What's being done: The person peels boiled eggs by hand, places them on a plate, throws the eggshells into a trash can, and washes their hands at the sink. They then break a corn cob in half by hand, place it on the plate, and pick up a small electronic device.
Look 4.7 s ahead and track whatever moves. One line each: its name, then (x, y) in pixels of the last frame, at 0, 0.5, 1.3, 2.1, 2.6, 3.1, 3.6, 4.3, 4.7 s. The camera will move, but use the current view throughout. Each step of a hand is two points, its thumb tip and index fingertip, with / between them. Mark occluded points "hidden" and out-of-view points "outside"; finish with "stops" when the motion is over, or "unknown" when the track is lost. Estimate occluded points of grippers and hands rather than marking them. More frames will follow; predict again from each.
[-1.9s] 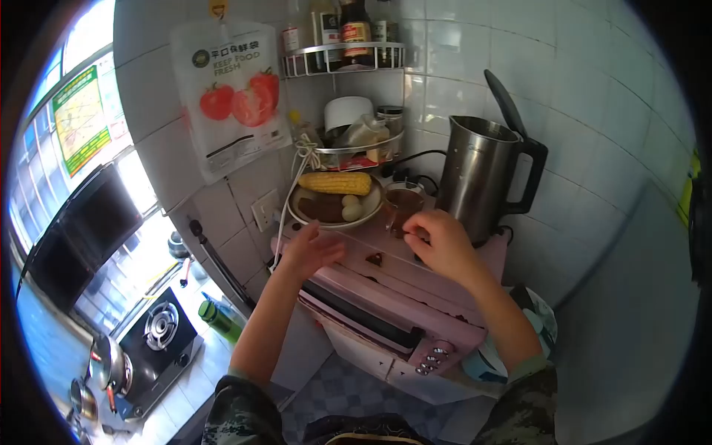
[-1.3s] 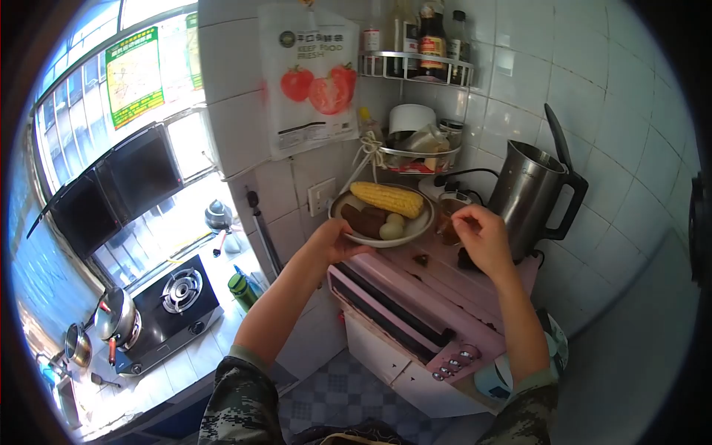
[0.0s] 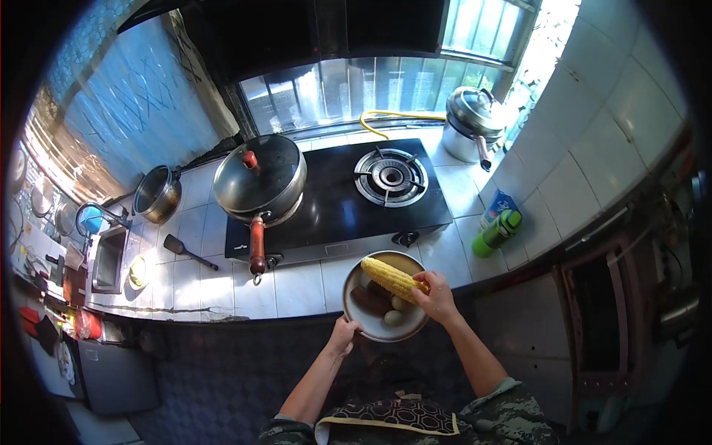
round plate with brown rim: (387, 297) (381, 277) stops
yellow corn cob: (394, 279) (385, 259) (382, 304) (376, 338) (379, 316) (384, 277) (391, 257) stops
pale green boiled egg: (394, 318) (388, 302) hidden (387, 294) (387, 294) (387, 294) (387, 294) (393, 286) (433, 208)
left hand: (360, 326)/(363, 315) (356, 306)/(361, 298) (373, 314)/(371, 297) (371, 344)/(369, 331) (375, 329)/(384, 304) (377, 288)/(381, 266) (368, 255)/(368, 234) (342, 295)/(342, 288) (343, 297)/(343, 289)
right hand: (415, 288)/(417, 279) (388, 278)/(396, 256) (393, 312)/(392, 296) (384, 346)/(383, 330) (387, 328)/(382, 306) (392, 296)/(384, 264) (407, 259)/(411, 240) (389, 290)/(400, 280) (425, 216)/(437, 198)

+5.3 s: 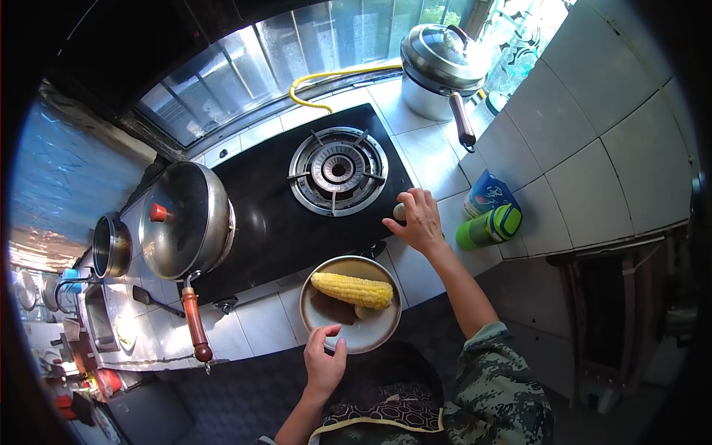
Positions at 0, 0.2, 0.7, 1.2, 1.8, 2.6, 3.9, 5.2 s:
pale green boiled egg: (402, 211) (402, 211) (398, 204) (401, 203) (388, 306) (326, 348) (440, 269) (446, 268)
left hand: (342, 341)/(338, 329) (348, 337)/(344, 325) (359, 332)/(356, 322) (360, 329)/(357, 318) (376, 327)/(365, 310) (319, 352)/(322, 343) (434, 275)/(427, 278) (439, 271)/(435, 266)
right hand: (388, 224)/(398, 198) (404, 189)/(414, 180) (398, 170)/(410, 165) (405, 213)/(404, 188) (390, 320)/(387, 297) (323, 355)/(343, 345) (441, 272)/(446, 261) (449, 273)/(451, 261)

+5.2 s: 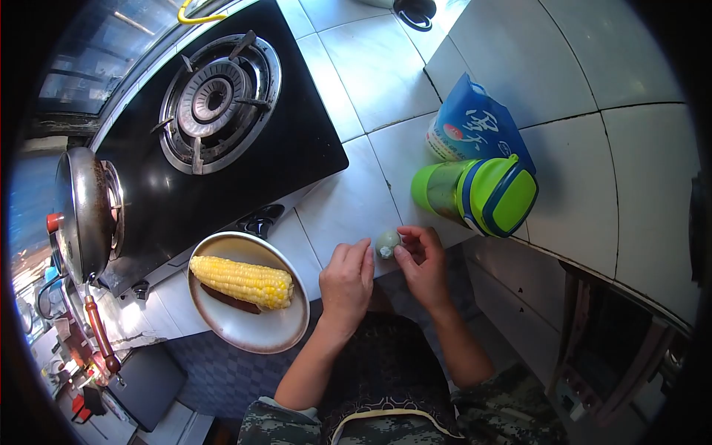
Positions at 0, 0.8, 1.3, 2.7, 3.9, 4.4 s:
left hand: (373, 251)/(368, 242) (378, 254)/(369, 259) (365, 255)/(365, 248) (368, 253)/(365, 245) (381, 267)/(372, 263) (373, 265)/(365, 264)
right hand: (395, 249)/(400, 230) (391, 250)/(402, 240) (396, 251)/(404, 239) (397, 251)/(402, 236) (386, 268)/(387, 238) (382, 268)/(386, 237)

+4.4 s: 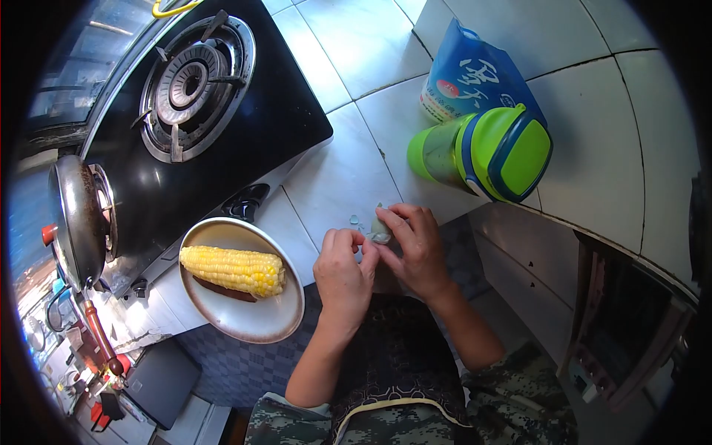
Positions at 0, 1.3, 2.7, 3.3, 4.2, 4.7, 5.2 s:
left hand: (370, 243)/(361, 242) (373, 232)/(373, 204) (375, 226)/(373, 209) (366, 223)/(370, 212) (380, 230)/(372, 203) (369, 235)/(370, 212) (377, 237)/(372, 234)
right hand: (381, 245)/(382, 211) (385, 240)/(382, 210) (389, 226)/(395, 214) (389, 230)/(395, 209) (382, 247)/(378, 203) (378, 258)/(372, 210) (384, 234)/(393, 199)

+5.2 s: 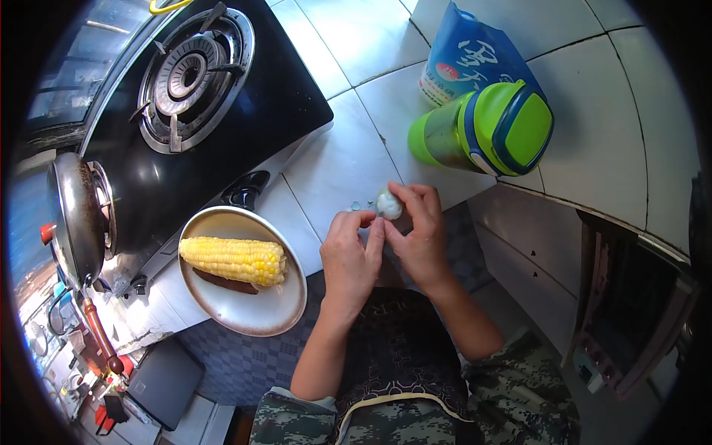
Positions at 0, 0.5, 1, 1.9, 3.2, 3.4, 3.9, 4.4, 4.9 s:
pale green boiled egg: (388, 205) (386, 212) (387, 216) (386, 220) (395, 217) (399, 216) (393, 207) (394, 214) (406, 215)
left hand: (380, 222)/(374, 220) (374, 221)/(371, 215) (365, 219)/(362, 215) (377, 230)/(374, 224) (373, 216)/(375, 206) (367, 208)/(370, 201) (379, 207)/(377, 186) (372, 213)/(381, 200) (364, 216)/(387, 207)
right hand: (387, 220)/(395, 184) (395, 211)/(403, 202) (399, 215)/(407, 203) (396, 216)/(399, 203) (411, 223)/(407, 201) (418, 221)/(411, 199) (408, 219)/(410, 192) (412, 223)/(409, 196) (428, 222)/(405, 198)

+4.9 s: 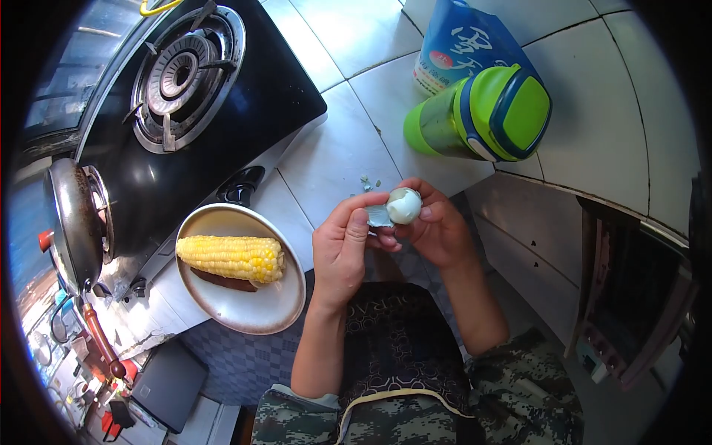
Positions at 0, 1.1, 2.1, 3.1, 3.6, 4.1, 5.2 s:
pale green boiled egg: (404, 206) (391, 194) (390, 202) (384, 206) (385, 203) (382, 213) (396, 206)
left hand: (362, 208)/(384, 198) (356, 204)/(348, 181) (355, 212)/(362, 208) (375, 220)/(368, 185) (373, 214)/(370, 192) (366, 221)/(355, 193) (346, 214)/(336, 188)
right hand: (427, 212)/(402, 188) (380, 218)/(386, 160) (390, 214)/(393, 179) (381, 199)/(385, 191) (384, 205)/(391, 187) (404, 202)/(377, 190) (388, 214)/(378, 184)

